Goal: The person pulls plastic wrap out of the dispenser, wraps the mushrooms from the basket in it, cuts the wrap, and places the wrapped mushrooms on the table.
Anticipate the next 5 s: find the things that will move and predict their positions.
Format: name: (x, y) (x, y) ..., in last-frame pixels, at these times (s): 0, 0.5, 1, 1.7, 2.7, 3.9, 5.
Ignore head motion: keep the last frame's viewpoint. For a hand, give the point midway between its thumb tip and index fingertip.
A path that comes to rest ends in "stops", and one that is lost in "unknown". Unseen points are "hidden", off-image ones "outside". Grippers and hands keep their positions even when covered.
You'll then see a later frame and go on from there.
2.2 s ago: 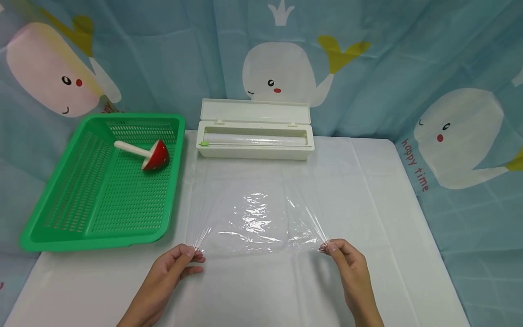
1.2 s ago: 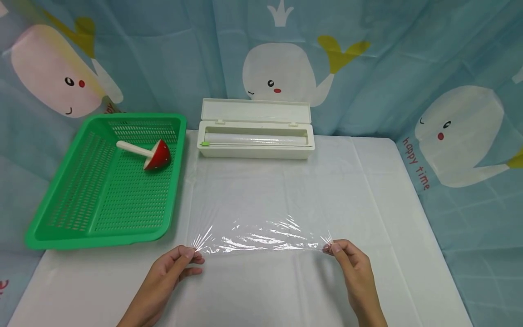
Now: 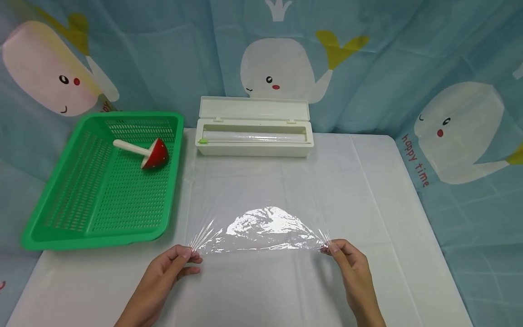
left hand: (186, 258) (184, 261) (186, 262) (187, 265) (185, 267) (184, 271) (183, 271)
right hand: (324, 249) (324, 251) (324, 252) (325, 254) (327, 257) (328, 260) (327, 261)

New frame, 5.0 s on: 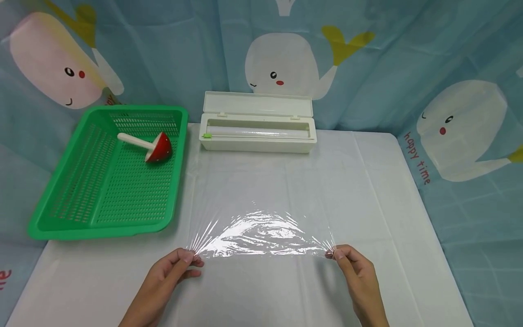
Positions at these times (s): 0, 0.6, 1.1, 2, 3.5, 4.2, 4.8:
left hand: (187, 263) (186, 266) (187, 263) (191, 259) (192, 262) (188, 262) (199, 246)
right hand: (329, 255) (329, 256) (327, 255) (321, 253) (315, 249) (321, 242) (321, 231)

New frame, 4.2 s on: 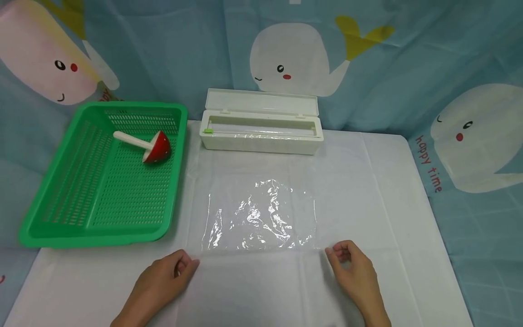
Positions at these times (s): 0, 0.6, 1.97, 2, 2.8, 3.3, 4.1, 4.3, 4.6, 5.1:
left hand: (187, 272) (199, 256) (151, 179) (148, 176) (133, 152) (141, 147) (147, 152) (145, 151) (141, 149) (134, 145)
right hand: (326, 252) (327, 242) (308, 208) (308, 208) (306, 199) (307, 197) (307, 198) stops

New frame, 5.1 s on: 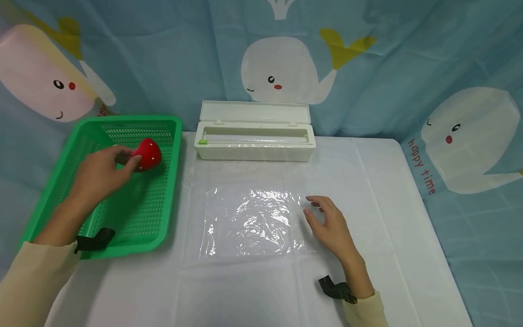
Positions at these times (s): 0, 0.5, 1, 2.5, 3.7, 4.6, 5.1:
red and white toy mushroom: (141, 154) (140, 150) (168, 154) (249, 188) (268, 200) (269, 203) (266, 205)
left hand: (129, 157) (128, 155) (155, 165) (244, 196) (264, 210) (267, 215) (251, 215)
right hand: (302, 207) (300, 210) (298, 209) (296, 215) stops

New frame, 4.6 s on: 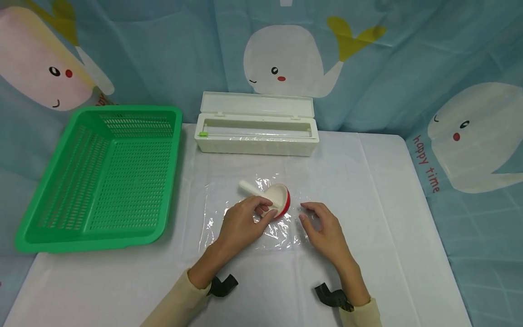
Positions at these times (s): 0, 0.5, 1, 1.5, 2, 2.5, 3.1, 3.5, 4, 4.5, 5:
left hand: (268, 210) (251, 211) (219, 196) (211, 185) (207, 188) (206, 183) (194, 163) (195, 148) stops
right hand: (297, 214) (296, 212) (296, 203) (281, 183) (258, 161) (222, 139) (193, 132) (194, 133) stops

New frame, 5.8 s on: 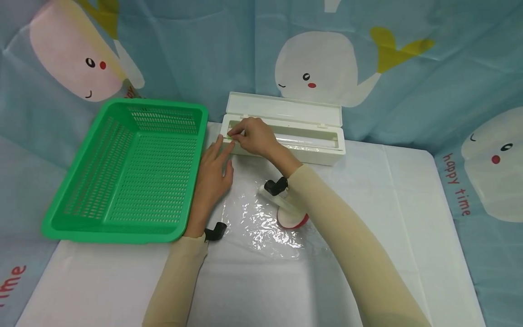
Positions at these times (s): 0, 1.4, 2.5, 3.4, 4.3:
green cutter slider: (233, 136) (235, 139) (242, 140) (254, 141) (266, 141)
right hand: (225, 135) (228, 137) (236, 139) (247, 140) (260, 141)

